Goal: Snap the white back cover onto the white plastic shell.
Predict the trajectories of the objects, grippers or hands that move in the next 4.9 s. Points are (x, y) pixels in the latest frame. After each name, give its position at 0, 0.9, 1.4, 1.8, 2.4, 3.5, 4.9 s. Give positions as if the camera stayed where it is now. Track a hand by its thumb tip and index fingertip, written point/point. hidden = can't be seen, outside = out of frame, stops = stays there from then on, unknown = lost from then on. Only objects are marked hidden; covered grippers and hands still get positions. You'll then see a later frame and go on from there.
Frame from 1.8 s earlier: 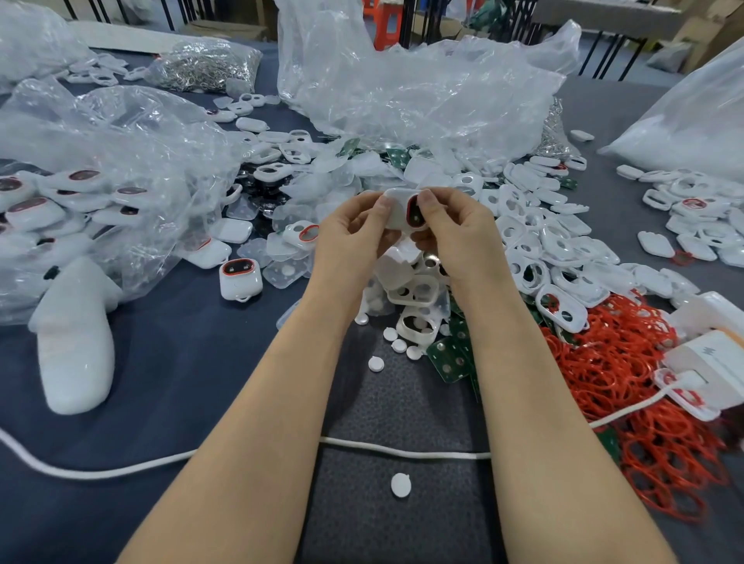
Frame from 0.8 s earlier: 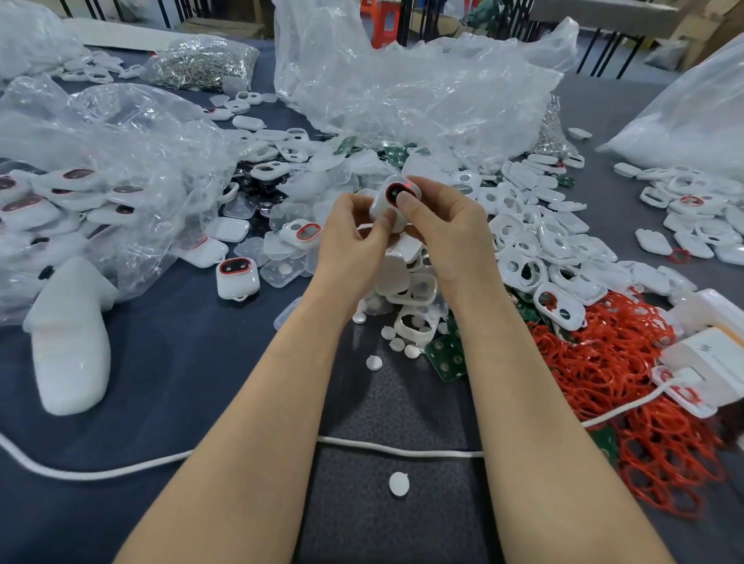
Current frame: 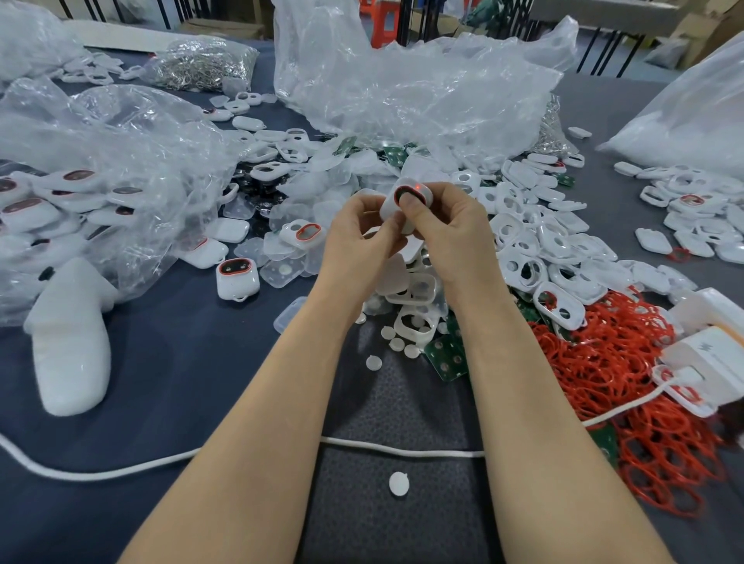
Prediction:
left hand: (400, 208)/(398, 207) (395, 208)/(390, 207) (397, 217)/(394, 213) (396, 218)/(393, 213) (393, 214)/(394, 210) (392, 210)/(388, 206) (385, 210)/(381, 204)

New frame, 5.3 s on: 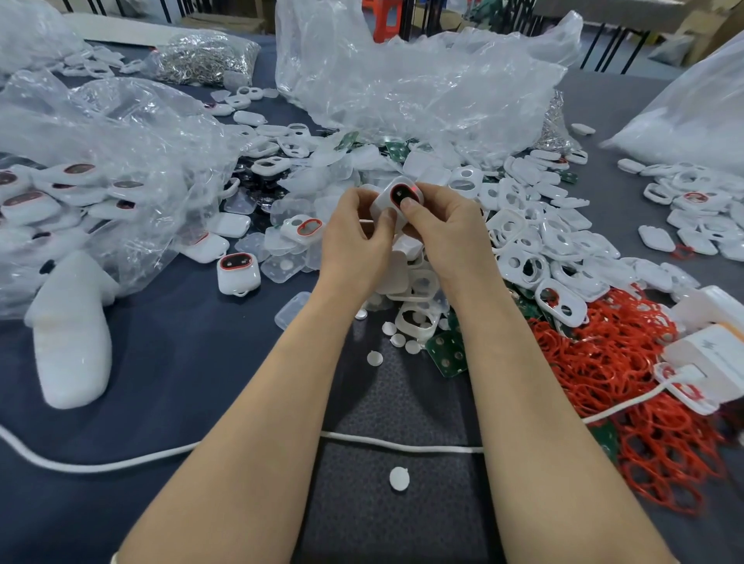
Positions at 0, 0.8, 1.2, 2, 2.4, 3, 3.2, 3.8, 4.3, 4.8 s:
white plastic shell with red-ringed black face: (396, 200) (366, 191) (335, 190) (339, 195) (340, 194) (347, 185) (345, 188) (355, 196) (358, 196) (346, 201)
left hand: (390, 206)/(386, 201) (359, 198)/(355, 193) (324, 204)/(324, 196) (330, 205)/(326, 198) (331, 206)/(328, 200) (335, 201)/(328, 184) (331, 200)/(331, 188) (333, 196)/(335, 195) (333, 202)/(339, 198) (327, 194)/(331, 198)
right hand: (402, 199)/(393, 187) (371, 185)/(366, 179) (338, 184)/(336, 181) (344, 189)/(341, 185) (345, 188)/(343, 186) (357, 175)/(357, 176) (367, 174)/(360, 180) (370, 199)/(365, 181) (367, 186)/(364, 179) (377, 206)/(354, 179)

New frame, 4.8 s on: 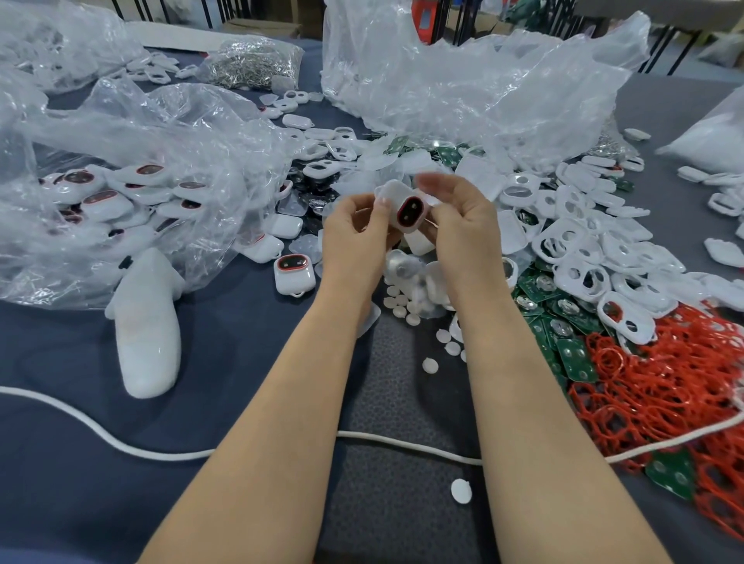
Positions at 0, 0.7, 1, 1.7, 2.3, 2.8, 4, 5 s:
right hand: (433, 211)/(414, 184) (398, 201)/(399, 186) (399, 203)/(390, 197) (399, 203)/(392, 195) (397, 199)/(388, 196) (394, 203)/(390, 199) (415, 189)/(389, 204) (398, 198)/(389, 193)

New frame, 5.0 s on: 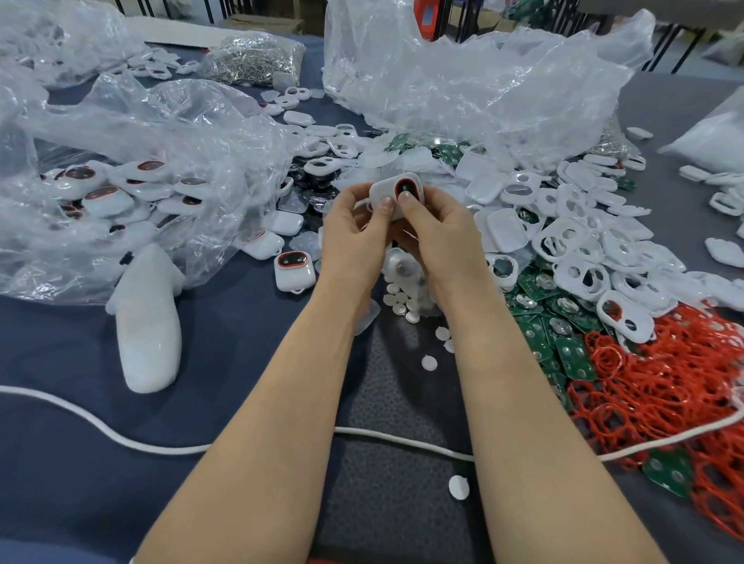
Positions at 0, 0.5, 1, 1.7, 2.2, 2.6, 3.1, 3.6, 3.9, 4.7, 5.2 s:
left hand: (388, 202)/(385, 193) (386, 200)/(383, 194) (383, 204)/(381, 195) (383, 203)/(382, 195) (383, 197)/(383, 198) (379, 196)/(382, 194) (377, 201)/(380, 195) (388, 205)/(385, 197) (389, 205)/(388, 195) (386, 201)/(384, 195) (368, 190)/(382, 189)
right hand: (398, 195)/(390, 191) (399, 196)/(387, 199) (395, 195)/(382, 196) (395, 193)/(382, 200) (412, 188)/(389, 206) (407, 182)/(381, 197) (405, 188)/(382, 201) (396, 193)/(385, 195) (396, 195)/(386, 195) (412, 178)/(385, 201) (401, 184)/(387, 175)

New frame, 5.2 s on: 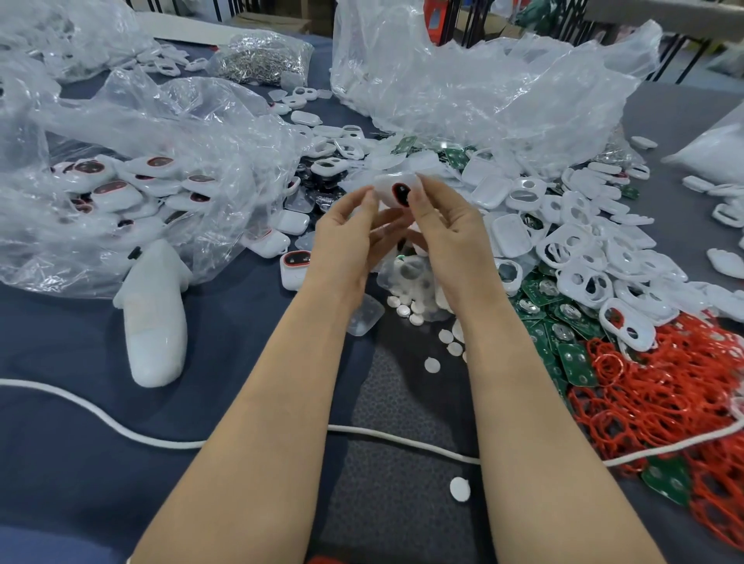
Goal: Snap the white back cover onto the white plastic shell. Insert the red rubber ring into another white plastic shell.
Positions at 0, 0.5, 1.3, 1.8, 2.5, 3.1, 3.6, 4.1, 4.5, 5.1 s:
white plastic shell with red-ringed black face: (396, 190) (394, 199) (397, 218) (396, 205) (408, 207) (404, 204) (404, 205) (407, 202) (402, 197) (176, 164)
left hand: (375, 192)/(390, 192) (392, 207)/(396, 187) (390, 221)/(386, 210) (382, 209)/(397, 197) (403, 213)/(399, 202) (399, 212)/(390, 207) (399, 216)/(393, 205) (400, 214)/(396, 207) (396, 209)/(395, 204) (123, 154)/(103, 144)
right hand: (409, 187)/(395, 177) (399, 212)/(399, 207) (408, 221)/(402, 201) (405, 199)/(403, 190) (411, 204)/(410, 197) (406, 201)/(406, 183) (413, 205)/(406, 182) (409, 197)/(406, 183) (402, 192)/(402, 182) (135, 159)/(157, 163)

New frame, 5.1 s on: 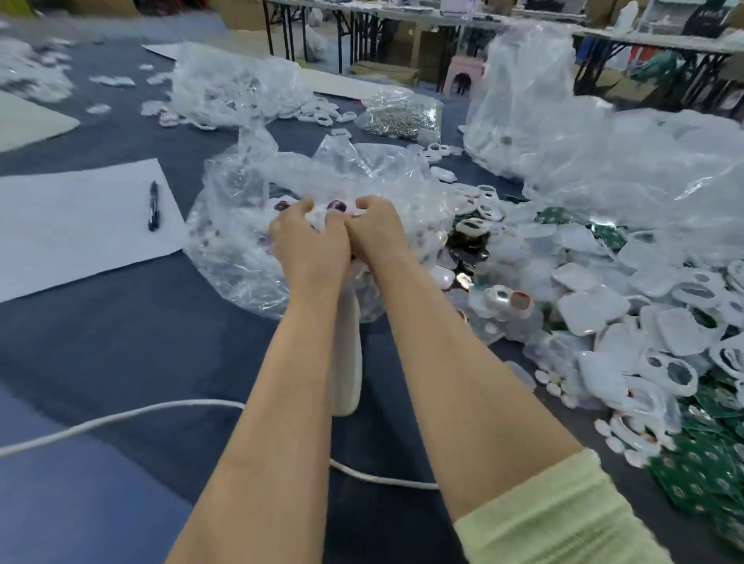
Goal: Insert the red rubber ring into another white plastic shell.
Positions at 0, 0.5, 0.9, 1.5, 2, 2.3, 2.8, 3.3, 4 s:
white plastic shell with red-ringed black face: (352, 214) (309, 213) stops
clear plastic bag of assembled shells: (305, 223) (305, 223) (302, 224) (315, 224) (331, 230) (331, 230) (318, 224) (353, 229) (386, 242)
open white shell with red ring: hidden hidden hidden (450, 245) (606, 279) (589, 250) (482, 235) (484, 256) (484, 256)
translucent plastic cover: hidden hidden hidden hidden hidden hidden hidden (469, 204) (663, 310)
left hand: (331, 208)/(311, 196) (440, 217)/(448, 210) (398, 220)/(378, 209) (415, 220)/(402, 201) (557, 267)/(555, 253) (483, 252)/(473, 235) (427, 262)/(426, 253) (467, 200)/(460, 188) (676, 311)/(659, 302)
right hand: (334, 211)/(342, 213) (447, 290)/(452, 293) (448, 273)/(447, 258) (445, 236)/(447, 239) (592, 264)/(579, 263) (553, 235)/(563, 228) (486, 226)/(486, 228) (504, 226)/(494, 228) (725, 325)/(715, 315)

